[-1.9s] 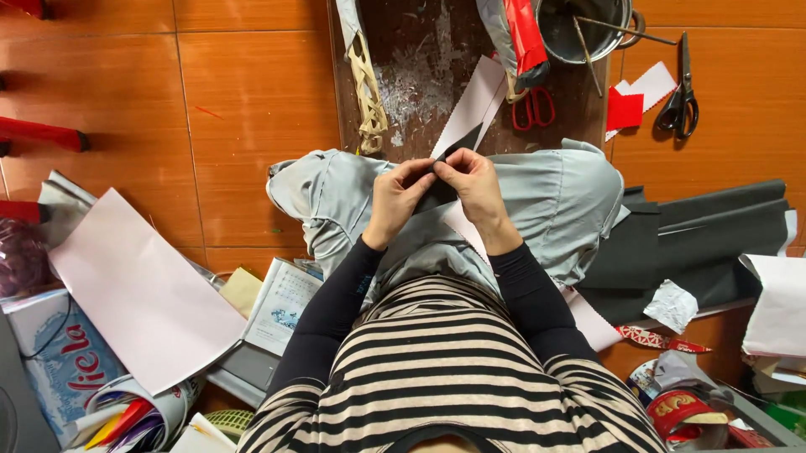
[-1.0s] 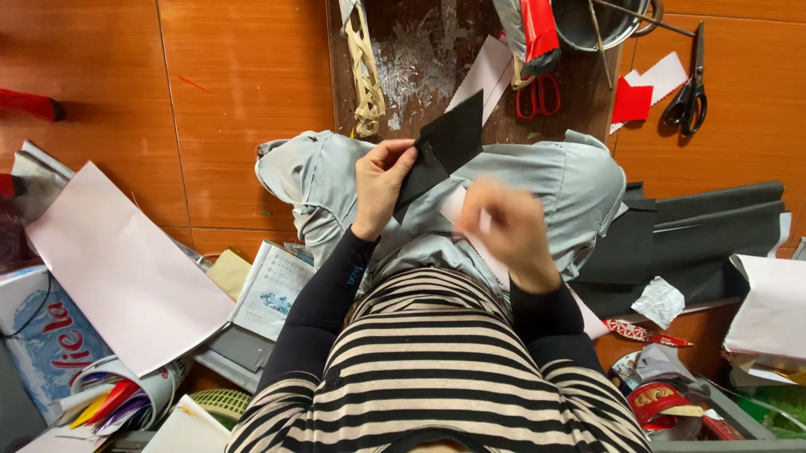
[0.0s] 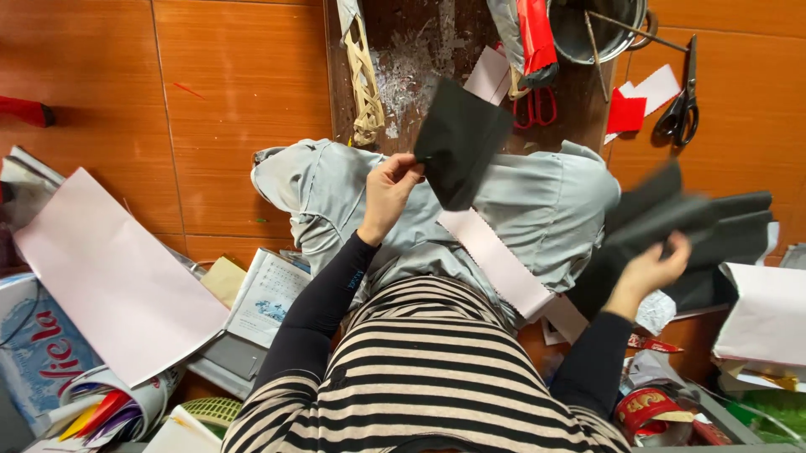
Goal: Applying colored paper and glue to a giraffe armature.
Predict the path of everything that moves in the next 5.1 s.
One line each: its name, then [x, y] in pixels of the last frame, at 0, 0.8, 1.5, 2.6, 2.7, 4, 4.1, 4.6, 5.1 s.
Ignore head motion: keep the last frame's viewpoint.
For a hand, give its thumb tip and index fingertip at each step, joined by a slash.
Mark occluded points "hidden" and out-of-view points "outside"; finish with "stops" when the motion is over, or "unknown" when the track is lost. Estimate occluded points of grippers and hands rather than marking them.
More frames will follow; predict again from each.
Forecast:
bamboo giraffe armature: [360, 58] [360, 58] [360, 58] [358, 22] [357, 23] [347, 34] [346, 29] [371, 27] [372, 27]
black paper square: [460, 141] [437, 146] [397, 151] [351, 119] [351, 119] [393, 134] [398, 133] [390, 131] [383, 134]
stack of black paper squares: [655, 220] [620, 249] stops
left hand: [419, 169]/[422, 161] [426, 194]/[424, 186] [356, 150]/[378, 145] [375, 141]/[366, 125] [369, 135]/[366, 123] [389, 110]/[370, 88] [390, 111]/[373, 90] [394, 104]/[390, 95] [393, 113]/[389, 93]
right hand: [650, 247]/[672, 235] [451, 161]/[439, 154] [422, 168]/[419, 160] [378, 99]/[392, 103] [377, 98]/[392, 102] [424, 118]/[418, 118] [416, 153]/[414, 145] [396, 125]/[401, 120] [391, 117]/[394, 111]

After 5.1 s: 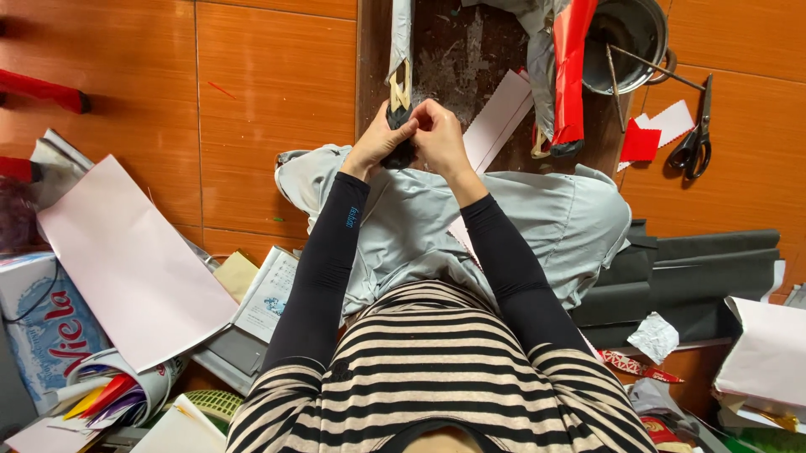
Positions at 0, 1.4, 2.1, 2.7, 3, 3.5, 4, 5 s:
bamboo giraffe armature: [401, 38] outside outside outside outside outside [471, 20] [471, 20]
black paper square: [401, 141] [390, 147] [383, 144] [390, 156] [391, 156] [394, 134] [411, 150] [411, 150]
red paper strip with white back: hidden [525, 292] [500, 257] [653, 181] [657, 168] [576, 140] [494, 154] [485, 128]
left hand: [413, 121]/[409, 101] [409, 119]/[400, 111] [397, 119]/[394, 100] [398, 124]/[400, 106] [399, 128]/[401, 112] [378, 89]/[407, 113] [384, 119]/[387, 124] [391, 130]/[385, 124]
right hand: [410, 125]/[413, 120] [475, 264]/[486, 246] [506, 236]/[509, 226] [589, 43]/[596, 35] [550, 60]/[548, 47] [497, 108]/[493, 83] [432, 151]/[426, 131] [451, 131]/[455, 122]

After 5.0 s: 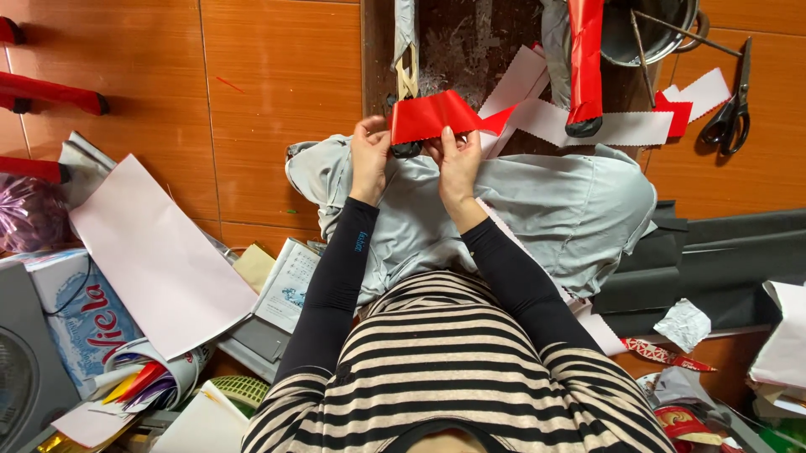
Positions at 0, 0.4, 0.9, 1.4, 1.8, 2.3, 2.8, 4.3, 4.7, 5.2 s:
bamboo giraffe armature: [405, 38] [404, 39] [393, 39] [381, 25] [357, 22] outside outside outside outside outside
black paper square: [405, 148] [410, 152] [411, 155] [412, 158] [405, 159] hidden hidden [390, 160] [392, 168] [401, 165]
red paper strip with white back: [485, 122] [478, 125] [474, 115] [484, 141] [340, 80] [476, 84] [440, 75] [433, 60] [434, 79] [394, 96]
left hand: [389, 127]/[382, 121] [406, 122]/[400, 105] [415, 127]/[389, 93] [397, 122]/[396, 100] [327, 60]/[282, 33] [420, 94]/[391, 71] [413, 116]/[398, 102] [408, 91]/[376, 59] [413, 103]/[381, 69] [418, 113]/[373, 63]
right hand: [449, 126]/[453, 117] [444, 126]/[451, 116] [428, 118]/[426, 112] [402, 95]/[390, 99] [394, 101]/[401, 90] [432, 101]/[429, 113] [428, 116]/[424, 134] [420, 87]/[419, 107] [427, 98]/[420, 109] [394, 70]/[390, 72]

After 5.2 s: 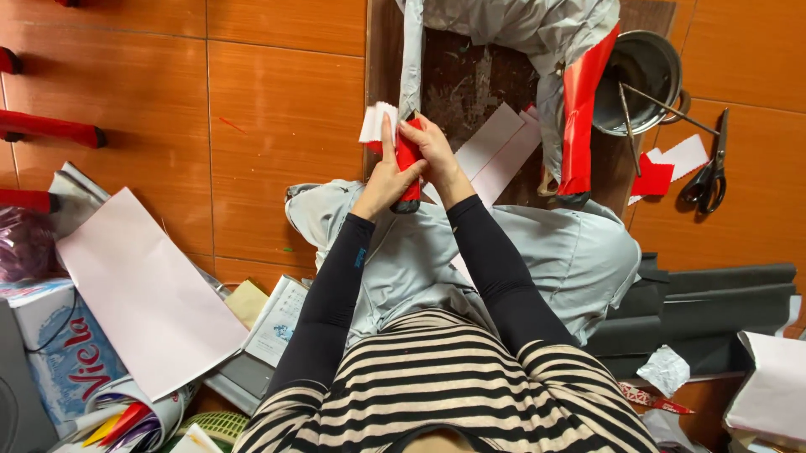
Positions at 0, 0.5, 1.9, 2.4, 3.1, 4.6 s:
bamboo giraffe armature: [485, 19] [493, 18] [494, 7] [495, 1] [504, 9] [500, 21]
red paper strip with white back: [401, 145] [406, 34] [400, 107] [432, 72] [410, 115] [406, 142]
wooden glue stick: [630, 128] [630, 128] [630, 128] [630, 128] [630, 128] [623, 80]
left hand: [422, 161]/[383, 115] [426, 63]/[411, 16] [383, 54]/[337, 7] [411, 78]/[398, 62] [423, 102]/[376, 43] [395, 48]/[398, 25]
right hand: [401, 122]/[398, 123] [406, 122]/[420, 102] [403, 88]/[410, 73] [436, 82]/[426, 87] [405, 62]/[399, 54] [611, 146]/[609, 132]

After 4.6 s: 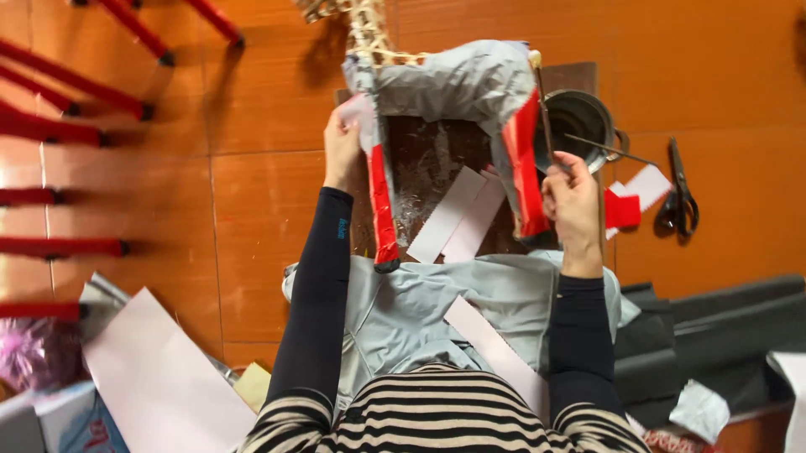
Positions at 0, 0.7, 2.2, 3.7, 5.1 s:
bamboo giraffe armature: [441, 86] [435, 89] [431, 79] [438, 85] [305, 93]
black paper square: [387, 266] [392, 270] [384, 259] [387, 265] [400, 250]
wooden glue stick: [544, 113] hidden [629, 143] stops
left hand: [358, 120]/[357, 103] [363, 138]/[356, 97] [380, 133]/[358, 116] [370, 129]/[357, 116] [368, 207]/[368, 194]
right hand: [552, 169]/[549, 157] [469, 150]/[465, 137] [379, 114]/[379, 112] [382, 200]/[376, 189] [647, 329]/[648, 325]

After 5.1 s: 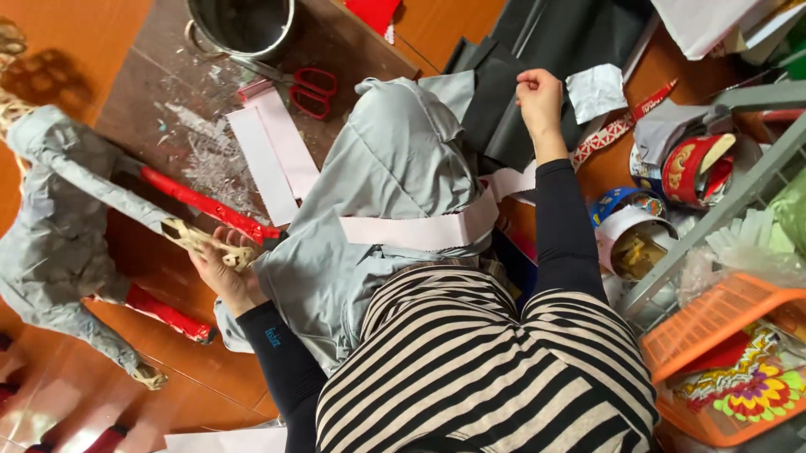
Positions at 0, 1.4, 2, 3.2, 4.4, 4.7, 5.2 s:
bamboo giraffe armature: [57, 220] [65, 238] stops
black paper square: hidden [358, 79] [262, 227] [267, 210] [377, 202] [368, 215] [340, 213]
stack of black paper squares: [501, 107] [342, 88] [238, 279] [239, 278] [547, 106] [469, 118] [469, 118]
left hand: [199, 243]/[198, 231] [256, 227]/[250, 213] [251, 237]/[253, 234] [277, 218]/[272, 211] [340, 222]/[336, 215] [333, 222]/[334, 213] [304, 256]/[315, 232]
right hand: [517, 80]/[515, 76] [316, 163]/[327, 151] [270, 254]/[268, 245] [281, 222]/[283, 212] [550, 55]/[557, 41] [352, 142]/[341, 126] [317, 176]/[317, 176]

